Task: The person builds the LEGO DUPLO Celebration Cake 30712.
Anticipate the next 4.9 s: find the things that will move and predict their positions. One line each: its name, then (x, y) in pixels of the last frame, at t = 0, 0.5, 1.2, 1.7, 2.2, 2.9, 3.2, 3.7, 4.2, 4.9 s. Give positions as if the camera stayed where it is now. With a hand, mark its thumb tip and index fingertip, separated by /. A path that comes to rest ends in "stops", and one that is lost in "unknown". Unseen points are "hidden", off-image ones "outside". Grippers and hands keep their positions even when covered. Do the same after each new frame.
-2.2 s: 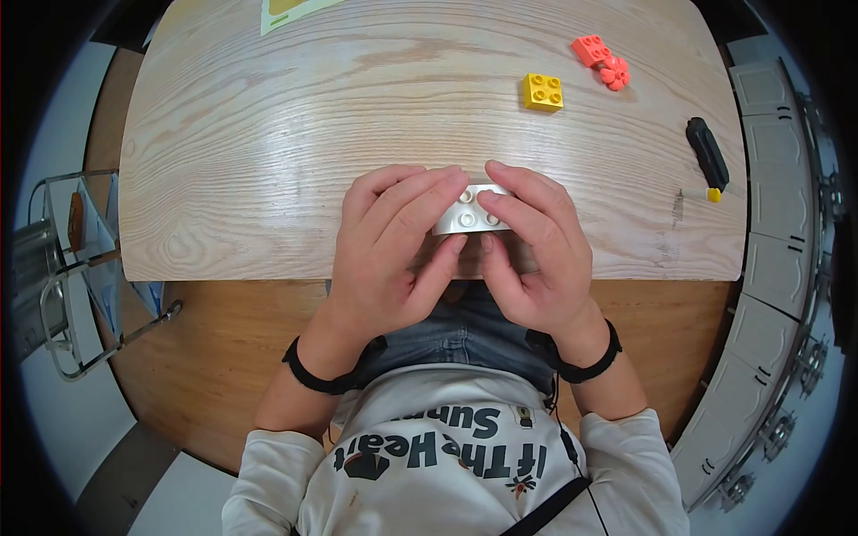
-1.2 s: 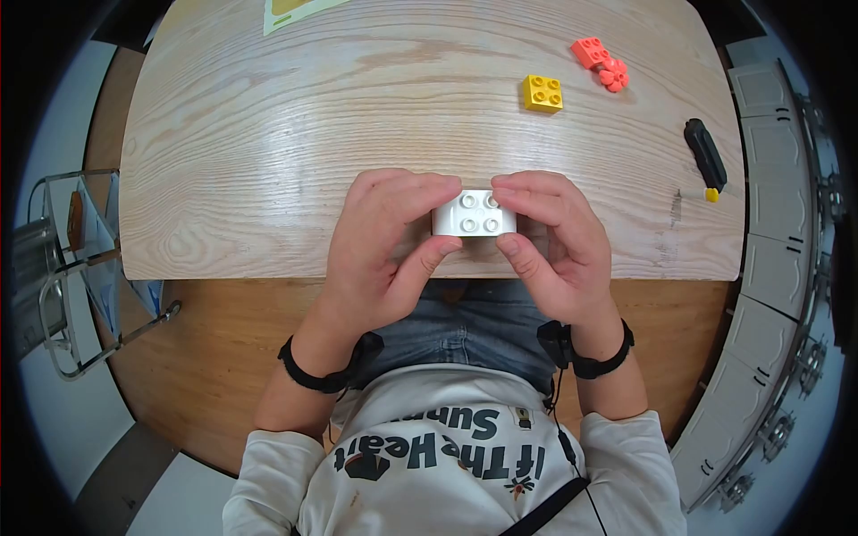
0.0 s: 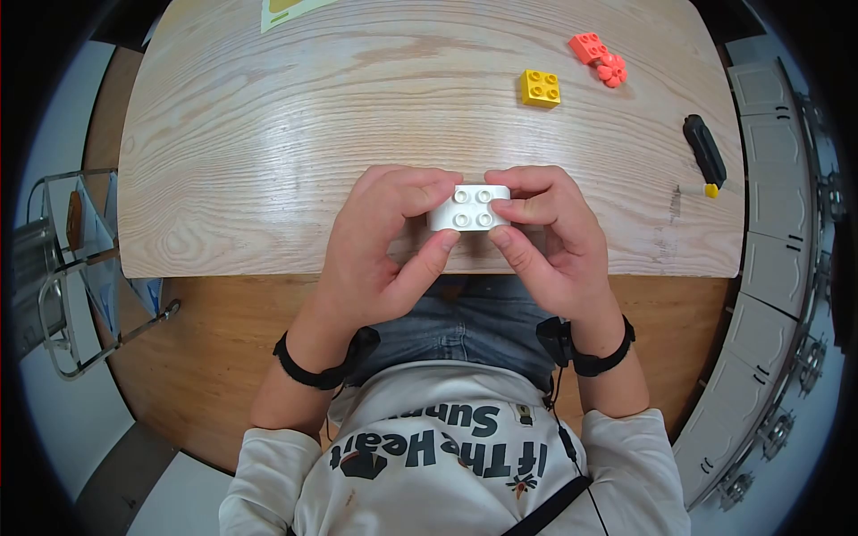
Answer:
white-topped DUPLO cake base: (469, 209) (467, 206) (451, 215) (456, 221) (456, 209) (473, 201) (472, 201) (449, 209) (450, 213) hidden
coral square brick with number 2: (589, 47) (589, 47) (589, 47) (589, 47) (589, 47) (586, 57) (590, 43) (476, 204) (473, 210) (470, 197)
left hand: (443, 235)/(450, 190) (447, 233)/(443, 196) (484, 294)/(437, 179) (482, 292)/(440, 179) (463, 270)/(438, 164) (432, 233)/(456, 169) (435, 232)/(457, 167) (456, 238)/(447, 159) (456, 256)/(409, 158) (471, 264)/(464, 189)
right hand: (489, 234)/(494, 214) (486, 231)/(489, 210) (457, 260)/(448, 178) (466, 269)/(457, 183) (485, 273)/(466, 178) (591, 68)/(579, 35) (591, 65)/(591, 23) (492, 233)/(479, 170) (504, 247)/(499, 155) (483, 255)/(468, 187)

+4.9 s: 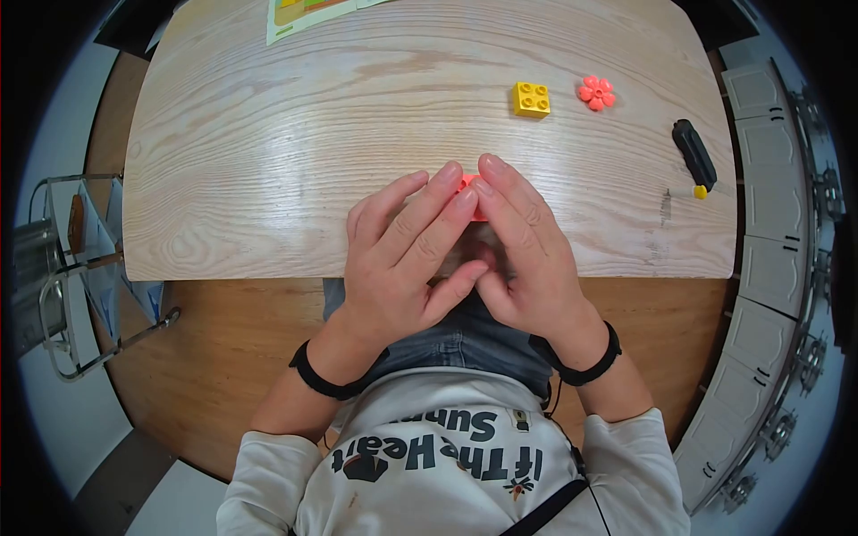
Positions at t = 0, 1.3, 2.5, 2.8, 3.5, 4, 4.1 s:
yellow square brick: (531, 100) (531, 100) (529, 103) (532, 164) (521, 203) stops
left hand: (473, 260)/(466, 187) (442, 231)/(440, 171) (444, 225)/(445, 171) (449, 228)/(446, 172) stops
right hand: (483, 252)/(470, 185) (494, 232)/(490, 169) (545, 147)/(539, 91) (552, 200)/(541, 152) (547, 222)/(526, 175) (686, 193)/(707, 169) (681, 193)/(696, 170)

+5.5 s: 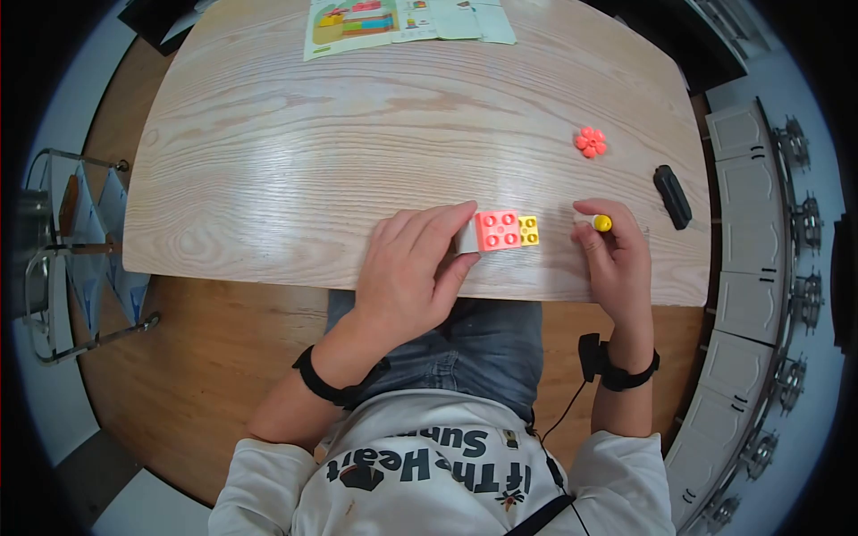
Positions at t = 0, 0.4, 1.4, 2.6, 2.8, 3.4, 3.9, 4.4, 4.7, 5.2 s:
white-topped DUPLO cake base: (473, 234) (466, 236) hidden hidden hidden hidden (500, 241) (499, 243) (500, 243) hidden
white toy candle with yellow flame: (591, 222) (543, 223) (481, 228) (485, 233) (485, 238) (513, 237) (520, 232) stops
coral toy flower: (590, 142) (590, 142) (590, 142) (590, 142) (590, 142) (590, 142) (590, 142) (603, 183) (569, 225) (528, 222)
left hand: (467, 257)/(470, 205) (488, 266)/(475, 190) (496, 257)/(497, 212) (494, 257)/(503, 212) (491, 258)/(500, 214) (494, 259)/(500, 216) (498, 260)/(496, 211) (499, 261)/(499, 209) stops
right hand: (576, 226)/(577, 205) (538, 221)/(545, 173) (492, 235)/(501, 194) (523, 238)/(506, 215) (534, 233)/(503, 228) (542, 234)/(512, 199) (599, 163)/(607, 131) (594, 193)/(608, 175) (561, 246)/(575, 209) (530, 256)/(534, 216)

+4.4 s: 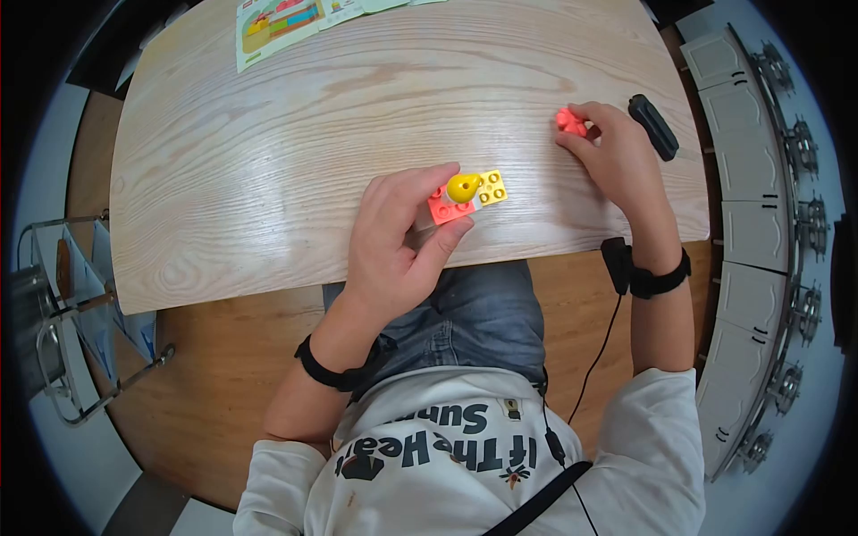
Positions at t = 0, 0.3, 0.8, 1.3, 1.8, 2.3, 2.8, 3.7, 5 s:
white-topped DUPLO cake base: (457, 208) (458, 208) hidden hidden hidden (439, 212) (439, 214) (464, 202) (442, 171)
coral square brick with number 2: (450, 205) (451, 208) (455, 205) (454, 203) (454, 205) (454, 205) (455, 205) (455, 207) (435, 167)
yellow square brick: (492, 188) (492, 188) hidden hidden hidden (526, 170) (526, 169) (529, 164) (612, 182)
white toy candle with yellow flame: (460, 192) (460, 195) (475, 196) (474, 195) (474, 196) (475, 199) (474, 201) (453, 208) (429, 150)
coral toy flower: (571, 123) (536, 173) (488, 179) (486, 177) (494, 178) (544, 169) (542, 169) (543, 166) (627, 166)
left hand: (462, 227)/(448, 172) (463, 230)/(449, 173) (464, 230)/(452, 170) (465, 228)/(454, 169) (463, 230)/(453, 170) (467, 229)/(458, 170) (465, 228)/(456, 169) (464, 231)/(452, 170) (426, 200)/(408, 146)
right hand: (561, 135)/(574, 114) (530, 198)/(538, 156) (498, 215)/(492, 171) (499, 207)/(491, 169) (490, 214)/(491, 174) (528, 187)/(545, 155) (527, 188)/(546, 155) (529, 187)/(554, 135) (632, 198)/(603, 144)

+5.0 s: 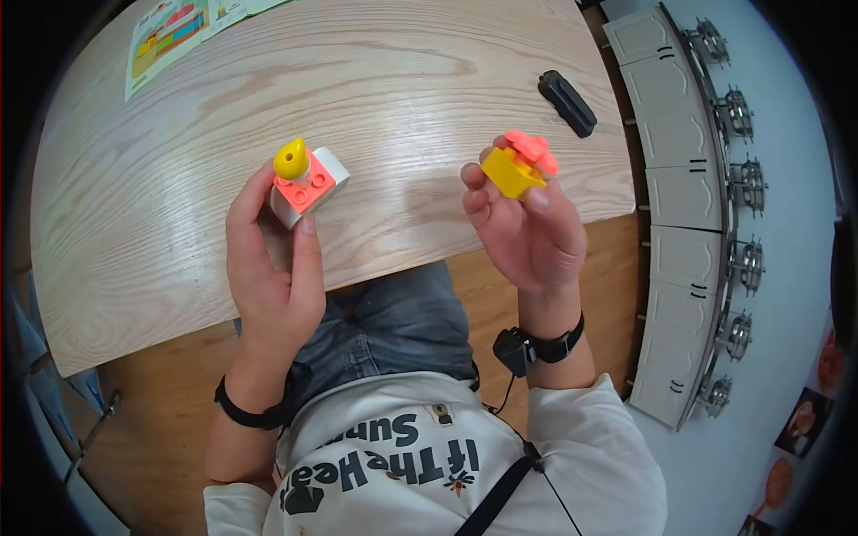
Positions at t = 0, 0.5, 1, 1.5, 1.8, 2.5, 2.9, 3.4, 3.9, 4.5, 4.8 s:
white-topped DUPLO cake base: (312, 188) (312, 192) (314, 194) (309, 191) (291, 211) (298, 212) (298, 212) (302, 194) (234, 83) (293, 71) (300, 66)
coral square brick with number 2: (304, 185) (308, 187) (309, 189) (296, 182) (253, 173) (265, 169) (267, 170) (278, 169) (203, 55) (282, 48) (290, 43)
yellow square brick: (511, 174) (632, 232) (683, 235) (643, 212) (504, 171) (485, 186) (477, 187) (473, 188) (479, 182) stops
white toy candle with yellow flame: (296, 166) (301, 166) (300, 171) (281, 158) (209, 134) (228, 121) (229, 122) (242, 134) (175, 17) (274, 17) (285, 11)
coral toy flower: (531, 153) (659, 201) (716, 225) (667, 186) (501, 144) (481, 158) (472, 158) (468, 159) (475, 154) stops
left hand: (300, 223)/(270, 168) (303, 224)/(273, 168) (302, 225)/(276, 170) (293, 225)/(260, 169) (268, 222)/(228, 163) (266, 217)/(239, 161) (269, 218)/(240, 160) (286, 219)/(240, 160) (212, 102)/(198, 25) (278, 87)/(269, 41) (293, 96)/(281, 21)
right hand: (536, 191)/(500, 131) (659, 283)/(621, 159) (692, 261)/(677, 185) (661, 214)/(615, 157) (539, 164)/(490, 139) (518, 169)/(467, 143) (513, 166)/(464, 148) (508, 167)/(463, 148) (508, 168)/(475, 147) stops

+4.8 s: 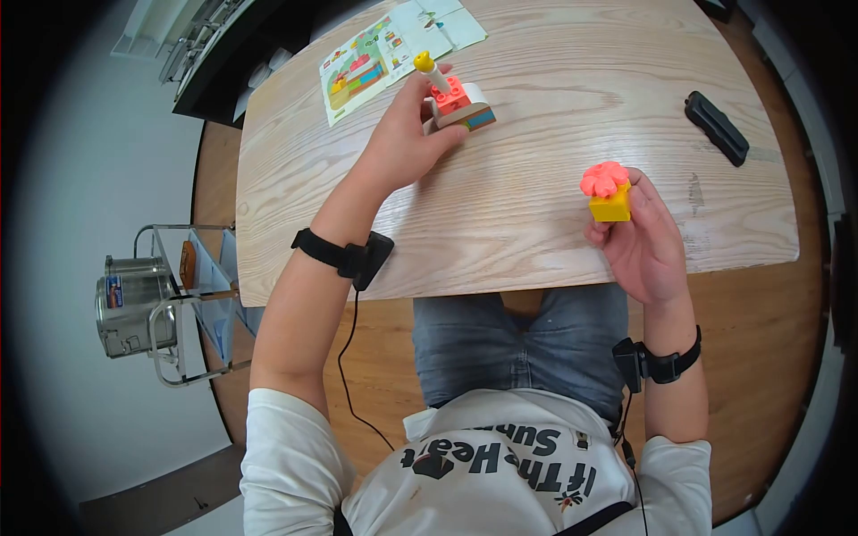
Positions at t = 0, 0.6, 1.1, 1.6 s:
yellow square brick: (610, 206) (603, 200) (534, 80) (532, 104)
coral toy flower: (605, 180) (613, 182) (541, 68) (534, 89)
left hand: (464, 134)/(441, 75) (396, 225)/(369, 188) (399, 214)/(387, 189) (397, 217)/(387, 196)
right hand: (638, 190)/(606, 170) (618, 201)/(604, 162) (548, 94)/(542, 65) (617, 150)/(604, 112)

